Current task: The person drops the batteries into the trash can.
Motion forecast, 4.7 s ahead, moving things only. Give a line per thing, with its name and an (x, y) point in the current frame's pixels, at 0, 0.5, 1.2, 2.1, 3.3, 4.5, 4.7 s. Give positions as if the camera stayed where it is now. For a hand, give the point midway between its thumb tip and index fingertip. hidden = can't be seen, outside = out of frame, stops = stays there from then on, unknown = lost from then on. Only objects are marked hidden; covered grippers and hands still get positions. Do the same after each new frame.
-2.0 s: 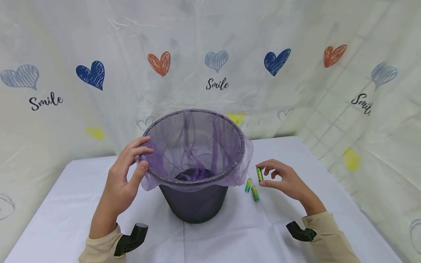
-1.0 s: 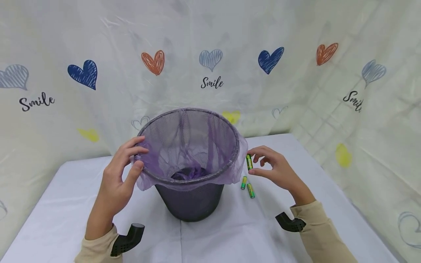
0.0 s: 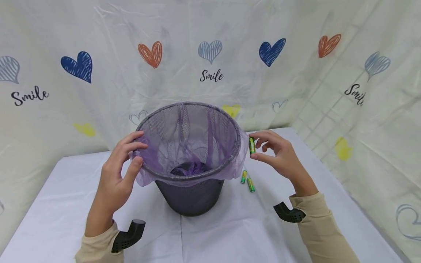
green and yellow battery: (252, 145) (258, 140) (258, 134) (241, 129) hidden hidden hidden
right hand: (258, 148) (264, 142) (264, 136) (247, 130) (249, 138) (266, 154) (264, 156)

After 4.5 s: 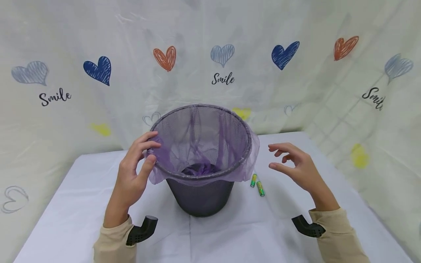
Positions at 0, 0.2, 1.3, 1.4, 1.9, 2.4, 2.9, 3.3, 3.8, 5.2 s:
green and yellow battery: (253, 180) (253, 180) (253, 180) (253, 180) (253, 180) (253, 180) (253, 179) (254, 178) (255, 178) (264, 163)
right hand: (277, 157) (274, 159) (265, 167) (265, 167) (262, 170) (257, 175) (258, 179) (259, 180) (259, 180) (269, 163)

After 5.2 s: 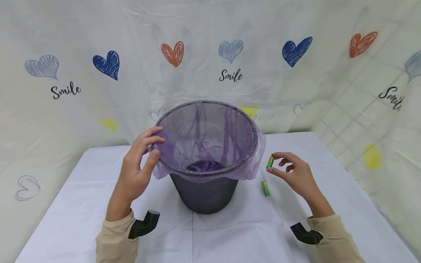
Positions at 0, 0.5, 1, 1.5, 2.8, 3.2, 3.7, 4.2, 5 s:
green and yellow battery: (270, 162) (276, 157) (279, 150) (277, 143) (257, 126) (251, 128) (245, 136) hidden hidden
right hand: (276, 163) (283, 158) (285, 152) (284, 145) (265, 128) (258, 128) (256, 133) (267, 137) (280, 141)

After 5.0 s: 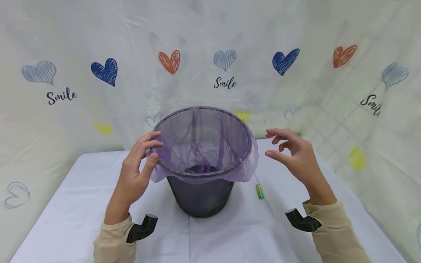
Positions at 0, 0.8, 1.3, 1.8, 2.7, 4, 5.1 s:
right hand: (273, 143) (270, 149) (270, 157) (270, 163) (269, 170) (268, 185) (265, 192)

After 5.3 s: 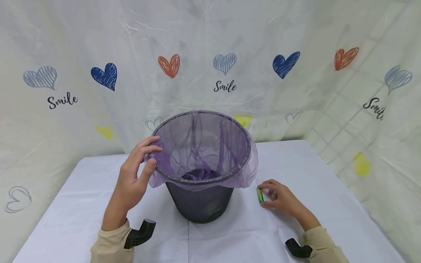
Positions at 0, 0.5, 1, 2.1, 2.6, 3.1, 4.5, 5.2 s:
green and yellow battery: (260, 195) (261, 192) (262, 187) (262, 178) (262, 174) (264, 169) (266, 147) (250, 141)
right hand: (265, 196) (267, 192) (267, 188) (267, 180) (268, 176) (270, 171) (273, 149) (258, 143)

